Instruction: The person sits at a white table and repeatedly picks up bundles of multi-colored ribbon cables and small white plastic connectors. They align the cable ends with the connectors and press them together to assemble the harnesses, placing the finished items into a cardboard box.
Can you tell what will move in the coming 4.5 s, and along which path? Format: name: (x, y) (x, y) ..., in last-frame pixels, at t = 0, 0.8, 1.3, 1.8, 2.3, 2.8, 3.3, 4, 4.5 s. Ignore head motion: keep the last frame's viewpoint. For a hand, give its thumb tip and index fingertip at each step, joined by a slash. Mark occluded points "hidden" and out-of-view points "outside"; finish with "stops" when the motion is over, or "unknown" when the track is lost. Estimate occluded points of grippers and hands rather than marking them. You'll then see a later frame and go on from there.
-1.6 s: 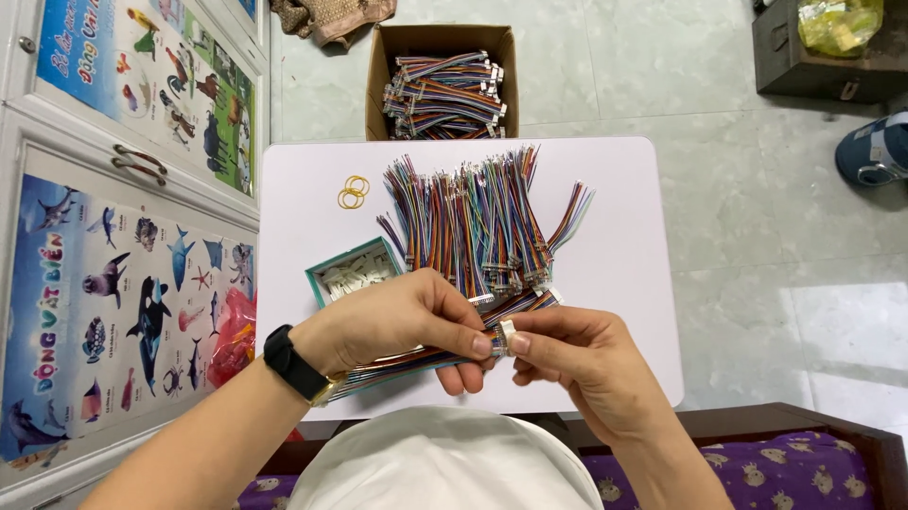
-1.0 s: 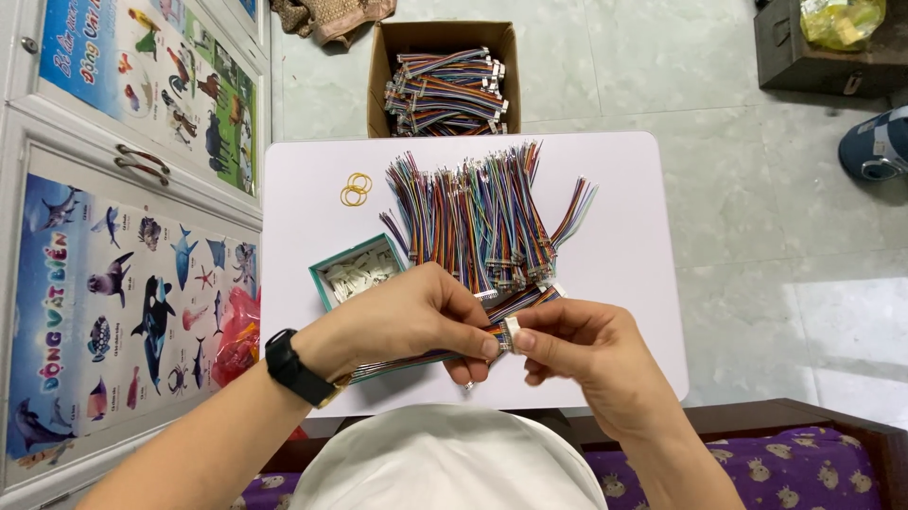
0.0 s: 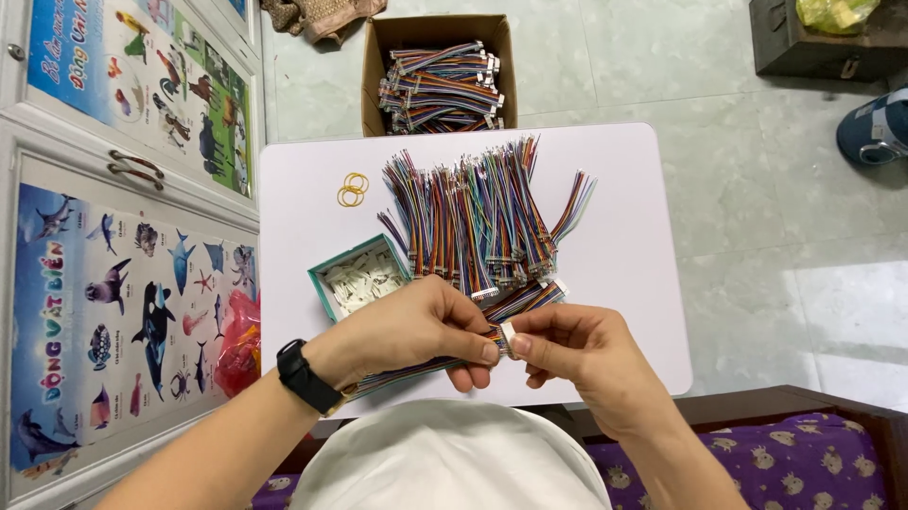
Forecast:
multi-colored ribbon cable: (414, 367) (416, 362) (418, 366) (442, 325) (438, 321) (440, 311) stops
white plastic connector: (508, 337) (511, 332) (510, 341) (530, 321) (528, 319) (533, 313) (533, 313) (517, 311) (520, 309)
left hand: (491, 356)/(488, 370) (489, 344)/(493, 365) (495, 354)/(484, 377) (500, 342)/(502, 294) (489, 342)/(487, 345) (496, 347)/(489, 340) (494, 345)/(487, 339) (484, 339)/(501, 309) (487, 305)/(487, 310)
right hand: (514, 348)/(509, 336) (516, 342)/(512, 334) (515, 354)/(510, 343) (538, 323)/(529, 317) (536, 319)/(527, 313) (544, 313)/(528, 306) (543, 313)/(531, 306) (527, 313)/(515, 307) (527, 312)/(518, 303)

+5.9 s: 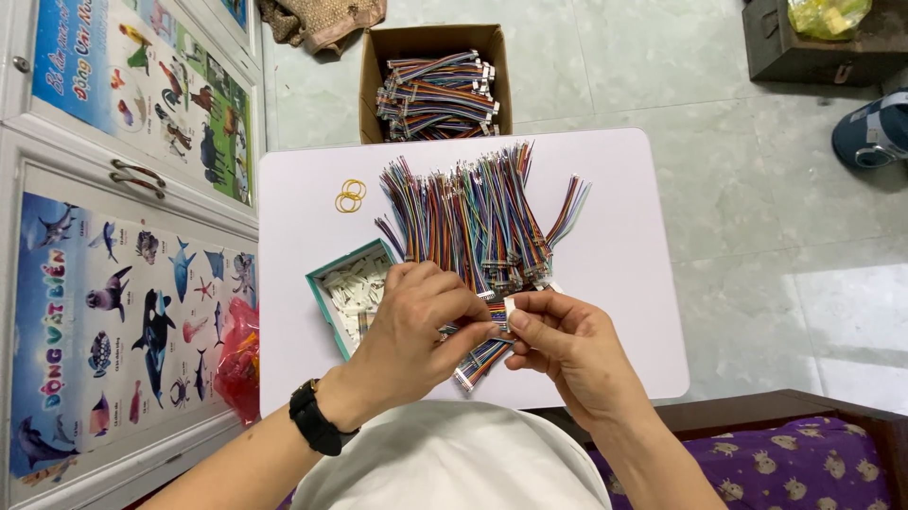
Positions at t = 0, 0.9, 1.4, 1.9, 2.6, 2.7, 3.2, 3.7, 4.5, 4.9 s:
multi-colored ribbon cable: (430, 323) (447, 358) hidden hidden hidden hidden hidden hidden hidden hidden
white plastic connector: (509, 312) (521, 333) hidden hidden hidden hidden hidden hidden hidden hidden
handful of white plastic connectors: hidden hidden hidden hidden (361, 297) (359, 295) (374, 292) (511, 276) hidden hidden
multi-colored ribbon cable: hidden hidden hidden hidden hidden hidden hidden hidden (456, 241) (445, 262)
left hand: (494, 328)/(478, 332) (504, 340)/(491, 354) (362, 256)/(368, 244) (322, 285)/(327, 278) (317, 278)/(332, 280) (314, 278)/(335, 277) (334, 287)/(336, 252) (451, 283)/(452, 262) (453, 304)/(465, 307) (447, 277)/(452, 290)
right hand: (517, 319)/(510, 309) (527, 341)/(520, 330) (462, 302)/(450, 280) (355, 334)/(349, 303) (364, 321)/(358, 312) (351, 310)/(349, 296) (376, 239)/(367, 256) (508, 234)/(495, 232) (467, 313)/(466, 316) (464, 326)/(464, 331)

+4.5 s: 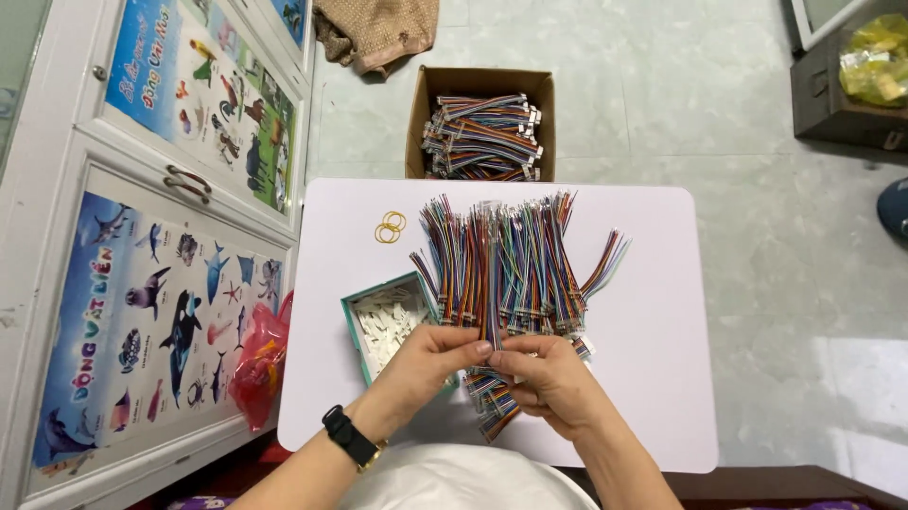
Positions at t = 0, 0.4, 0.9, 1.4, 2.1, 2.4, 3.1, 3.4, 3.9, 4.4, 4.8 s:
handful of white plastic connectors: hidden hidden hidden (569, 374) (569, 376) (562, 382) (568, 381) (562, 376) (559, 376) (567, 390) (591, 407)
multi-colored ribbon cable: (492, 286) (481, 309) (485, 328) (482, 403) (474, 418) (467, 419) (461, 404) (458, 409) (458, 403) (446, 409) (440, 404)
white plastic connector: hidden hidden hidden hidden hidden hidden hidden hidden (530, 348) (527, 380) (535, 378)
left hand: (486, 351)/(497, 355) (484, 326)/(488, 339) (481, 271)/(499, 272) (527, 366)/(532, 365) (517, 374)/(533, 380) (516, 376)/(515, 389) (517, 358)/(525, 378) (524, 365)/(531, 379) (512, 376)/(525, 378) (522, 404)/(531, 409) (514, 397)/(515, 411)
right hand: (497, 359)/(496, 362) (494, 373)/(493, 378) (509, 415)/(505, 421) (541, 320)/(527, 337) (538, 321)/(521, 346) (527, 336)/(506, 341) (546, 323)/(547, 366) (535, 329)/(522, 341) (545, 356)/(536, 330) (538, 387)/(521, 372) (555, 381)/(535, 371)

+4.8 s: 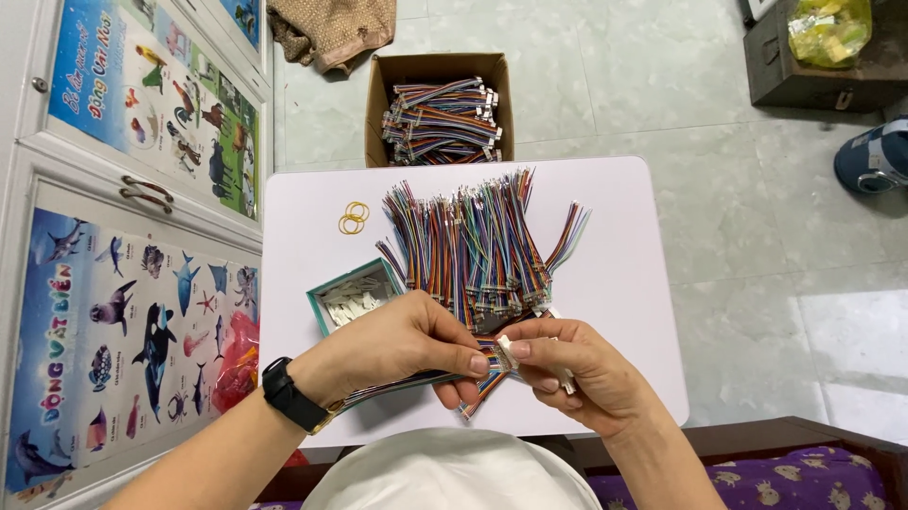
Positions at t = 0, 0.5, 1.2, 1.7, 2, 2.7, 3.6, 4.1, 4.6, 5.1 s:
handful of white plastic connectors: (562, 373) (561, 376) (565, 380) (565, 381) (566, 382) (551, 352) (549, 352) (539, 352) (539, 347) (550, 366)
multi-colored ribbon cable: (411, 381) (411, 379) (411, 376) (411, 376) (411, 376) (410, 380) (413, 385) (413, 383) (414, 369) (421, 336)
left hand: (482, 366)/(485, 381) (481, 368)/(481, 383) (480, 365)/(481, 383) (479, 366)/(482, 381) (478, 367)/(479, 385) (480, 373)/(478, 386) (482, 364)/(488, 385) (482, 354)/(470, 377) (475, 347)/(463, 364) (475, 354)/(463, 349)
right hand: (525, 350)/(506, 344) (519, 350)/(505, 341) (520, 355)/(504, 347) (520, 355)/(504, 348) (519, 356)/(502, 347) (513, 355)/(500, 347) (510, 353)/(505, 343) (500, 356)/(496, 349) (505, 342)/(500, 333) (515, 337)/(508, 330)

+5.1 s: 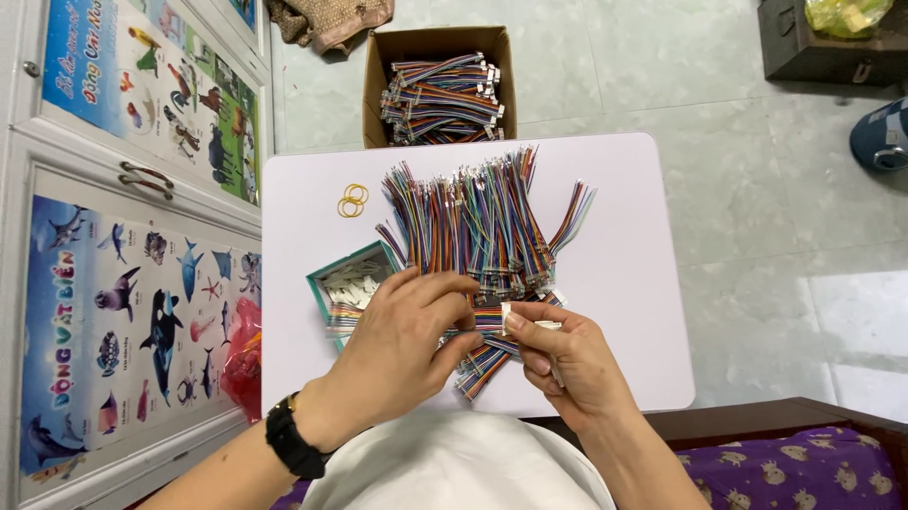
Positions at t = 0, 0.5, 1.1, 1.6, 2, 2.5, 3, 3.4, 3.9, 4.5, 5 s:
handful of white plastic connectors: (550, 351) (554, 362) (558, 367) (550, 357) (556, 360) (569, 369) (573, 366) (576, 364) (580, 362) (555, 365) (536, 367)
multi-colored ribbon cable: (418, 322) (412, 325) (417, 328) (413, 327) (417, 325) (444, 347) (466, 342) (499, 330) (486, 338) hidden hidden
white plastic connector: (506, 317) (503, 322) (506, 325) (502, 323) (506, 325) (524, 342) (533, 334) (557, 331) hidden hidden hidden
multi-colored ribbon cable: hidden hidden hidden hidden hidden hidden hidden (522, 221) (518, 251) (504, 242) (471, 286)
left hand: (474, 339)/(461, 335) (475, 334)/(481, 331) (473, 349)/(473, 345) (483, 341)/(481, 344) (478, 341)/(480, 334) (483, 352)/(485, 343) (508, 342)/(509, 343) (502, 337)/(506, 323) (497, 251)/(518, 265) (511, 309)/(526, 300) (460, 223)/(482, 221)
right hand: (515, 322)/(508, 315) (515, 323)/(505, 319) (518, 327)/(509, 321) (513, 326)/(506, 318) (516, 330)/(513, 322) (533, 346)/(527, 339) (555, 320)/(553, 318) (540, 262)/(543, 273) (550, 307)/(538, 312) (511, 321)/(504, 337) (487, 371)/(479, 382)

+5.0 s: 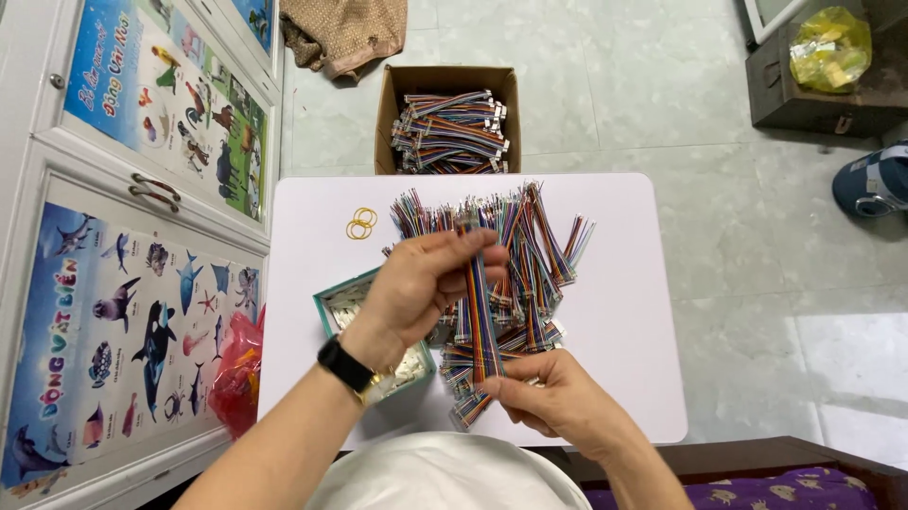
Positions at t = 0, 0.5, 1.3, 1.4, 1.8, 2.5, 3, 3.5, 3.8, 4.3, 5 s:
handful of white plastic connectors: (538, 382) (543, 364) (551, 335) (549, 335) (546, 357) (556, 373) (565, 373) (565, 366) (555, 343) (548, 346) (567, 366)
multi-colored ribbon cable: (478, 300) (472, 355) (454, 350) (453, 360) (444, 372) (427, 367) (424, 361) (422, 357) (421, 365) (421, 362) (437, 352)
left hand: (471, 239)/(492, 238) (519, 315)/(524, 313) (498, 301)/(508, 308) (501, 316)/(511, 322) (509, 345)/(521, 341) (494, 353)/(500, 364) (493, 359)/(496, 364) (491, 353)/(493, 356) (494, 357)/(490, 361) (485, 350)/(482, 366) (491, 313)/(493, 332)
right hand: (490, 384)/(482, 395) (528, 279)/(514, 288) (558, 307)/(517, 285) (542, 310)/(520, 291) (524, 315)/(501, 314) (522, 339)/(509, 335) (534, 345)/(513, 330) (527, 346)/(514, 329) (512, 347)/(509, 328) (510, 351)/(507, 342) (525, 337)/(515, 321)

